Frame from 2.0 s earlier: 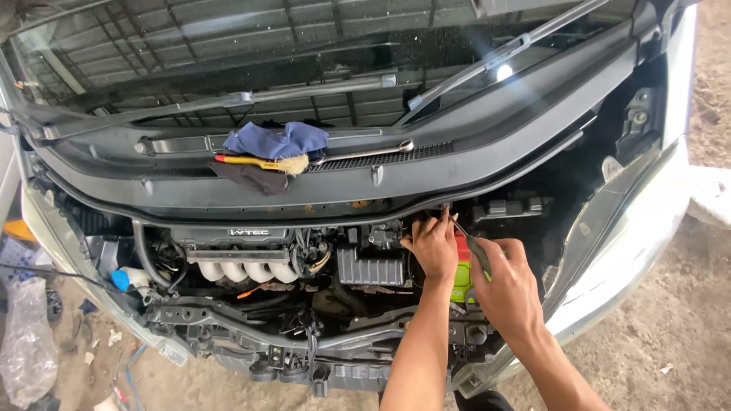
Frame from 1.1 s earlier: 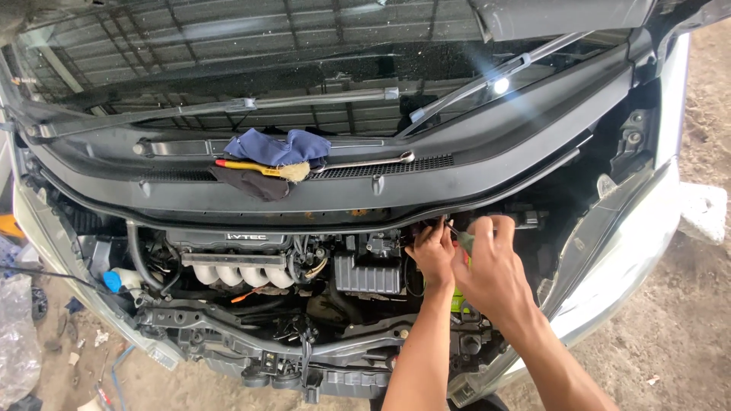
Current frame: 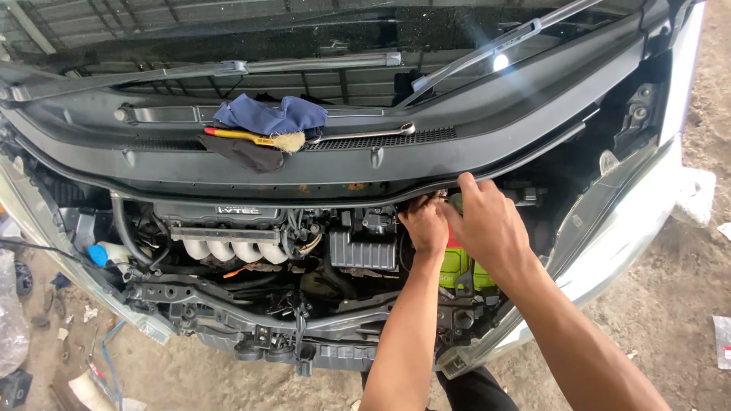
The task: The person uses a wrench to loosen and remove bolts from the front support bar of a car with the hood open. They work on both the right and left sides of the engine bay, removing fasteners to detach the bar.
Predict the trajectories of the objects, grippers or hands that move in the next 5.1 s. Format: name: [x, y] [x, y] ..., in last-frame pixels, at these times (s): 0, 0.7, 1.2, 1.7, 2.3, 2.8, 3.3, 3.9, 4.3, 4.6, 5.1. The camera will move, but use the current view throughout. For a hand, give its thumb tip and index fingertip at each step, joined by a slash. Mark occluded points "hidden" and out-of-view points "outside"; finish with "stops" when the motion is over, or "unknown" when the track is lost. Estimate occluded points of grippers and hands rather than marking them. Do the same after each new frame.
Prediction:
green-handled screwdriver: [455, 202] [467, 260] [450, 258] [446, 242] [431, 235] [422, 242] [434, 250] [436, 254] [449, 269] [451, 289] outside
left hand: [438, 202]/[442, 198] [441, 253]/[433, 240] [430, 249]/[418, 242] [430, 242]/[426, 239] [426, 243]/[427, 241] [431, 248]/[426, 247] [429, 250]/[428, 245] [422, 249]/[427, 251] [423, 254]/[427, 249] [419, 253]/[424, 251] [673, 161]/[677, 146]
right hand: [445, 208]/[463, 186] [465, 268]/[467, 252] [449, 266]/[448, 251] [443, 250]/[449, 230] [427, 229]/[446, 218] [417, 248]/[426, 229] [426, 258]/[435, 232] [427, 253]/[445, 241] [440, 273]/[455, 261] [444, 300]/[454, 283] outside

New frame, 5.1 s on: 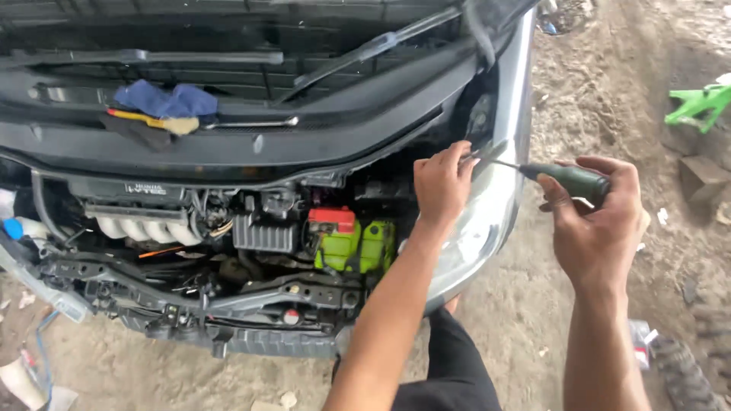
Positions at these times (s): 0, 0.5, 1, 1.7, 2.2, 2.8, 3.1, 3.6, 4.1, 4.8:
green-handled screwdriver: [551, 176] [568, 111] [551, 86] [560, 60] [557, 49] [559, 40] [545, 66] [558, 68] [549, 79] [551, 74]
left hand: [473, 161]/[469, 149] [493, 123]/[491, 119] [487, 122]/[482, 119] [490, 122]/[487, 120] [489, 121]/[486, 120] [494, 120]/[490, 120] [496, 123]/[491, 118] [498, 122]/[490, 120] [487, 124]/[485, 126] [486, 111]/[487, 109]
right hand: [547, 176]/[582, 162] [559, 124]/[579, 100] [531, 85]/[548, 69] [554, 64]/[551, 42] [550, 51]/[557, 11] [563, 57]/[561, 17] [529, 74]/[531, 46] [550, 73]/[550, 51] [544, 86]/[543, 64] [542, 91]/[540, 55]

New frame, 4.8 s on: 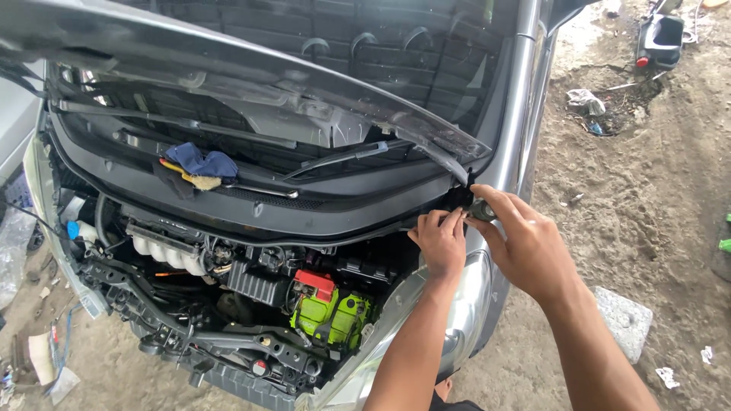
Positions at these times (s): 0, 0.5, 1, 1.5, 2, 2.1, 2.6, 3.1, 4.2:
green-handled screwdriver: [480, 210] [468, 189] [464, 200] [474, 201] [476, 200] [476, 204] [486, 198] [471, 205] [486, 206]
right hand: [472, 222]/[469, 192] [455, 186]/[480, 182] [462, 180]/[496, 182] [472, 169]/[507, 156] [468, 188]/[488, 187] [472, 180]/[500, 179] [479, 203]/[494, 183] [466, 192]/[495, 181] [477, 211]/[494, 189]

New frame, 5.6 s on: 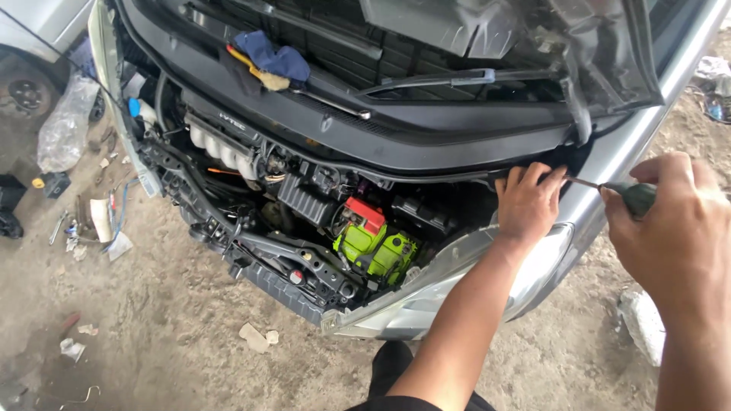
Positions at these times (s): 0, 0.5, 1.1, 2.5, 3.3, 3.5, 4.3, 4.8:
green-handled screwdriver: [619, 193] [511, 251] [323, 306] [309, 285] [311, 282] [305, 281] [330, 287] [334, 281]
left hand: [559, 182]/[565, 169] [486, 211]/[491, 200] [332, 291]/[325, 281] [331, 284]/[330, 278] [332, 282]/[332, 274] [328, 281]/[328, 274] [329, 280]/[329, 275] [343, 274]/[339, 267]
right hand: [610, 194]/[644, 176] [497, 257]/[517, 242] [321, 316]/[332, 297] [304, 291]/[312, 285] [301, 279]/[320, 284] [300, 287]/[309, 277] [321, 289]/[335, 283] [328, 280]/[339, 277]

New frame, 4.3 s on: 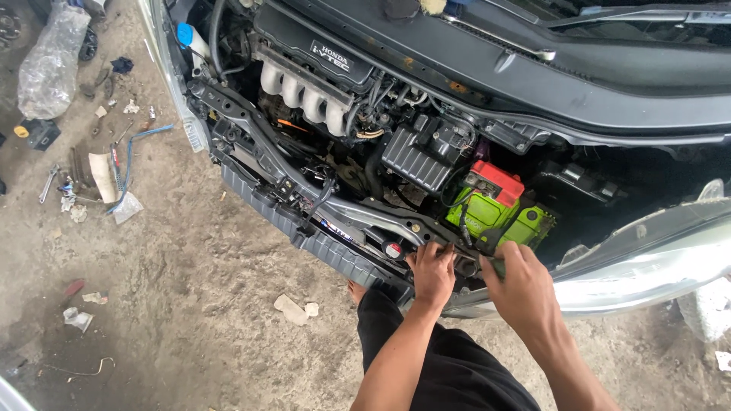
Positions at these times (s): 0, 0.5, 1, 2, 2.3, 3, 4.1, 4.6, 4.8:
green-handled screwdriver: [491, 264] [498, 257] [486, 239] [482, 236] [484, 236] [487, 237] [489, 239] [497, 260] [485, 294]
left hand: [453, 254]/[453, 249] [465, 248]/[461, 240] [462, 246]/[460, 242] [459, 241]/[459, 243] [459, 243]/[460, 242] [460, 242]/[460, 242] [459, 243]/[459, 245] [463, 250]/[461, 243] [457, 284]/[456, 277]
right hand: [479, 266]/[497, 259] [489, 256]/[504, 253] [482, 246]/[498, 239] [473, 239]/[496, 232] [471, 241]/[496, 233] [476, 239]/[501, 227] [479, 238]/[504, 236] [486, 264]/[496, 255] [481, 305]/[481, 296]

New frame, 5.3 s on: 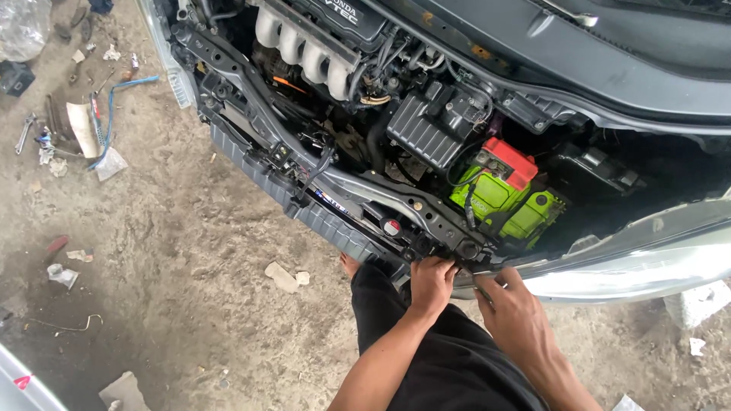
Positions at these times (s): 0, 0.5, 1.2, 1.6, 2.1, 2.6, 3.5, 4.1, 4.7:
green-handled screwdriver: [482, 285] [480, 279] [478, 272] [473, 263] [480, 266] [473, 261] [476, 262] [480, 274] [468, 277]
right hand: [477, 295]/[477, 284] [477, 297]/[477, 282] [473, 279]/[487, 262] [469, 269]/[488, 260] [470, 265]/[492, 260] [475, 261]/[488, 242] [464, 261]/[490, 258] [471, 276]/[499, 272] [459, 288]/[486, 267]

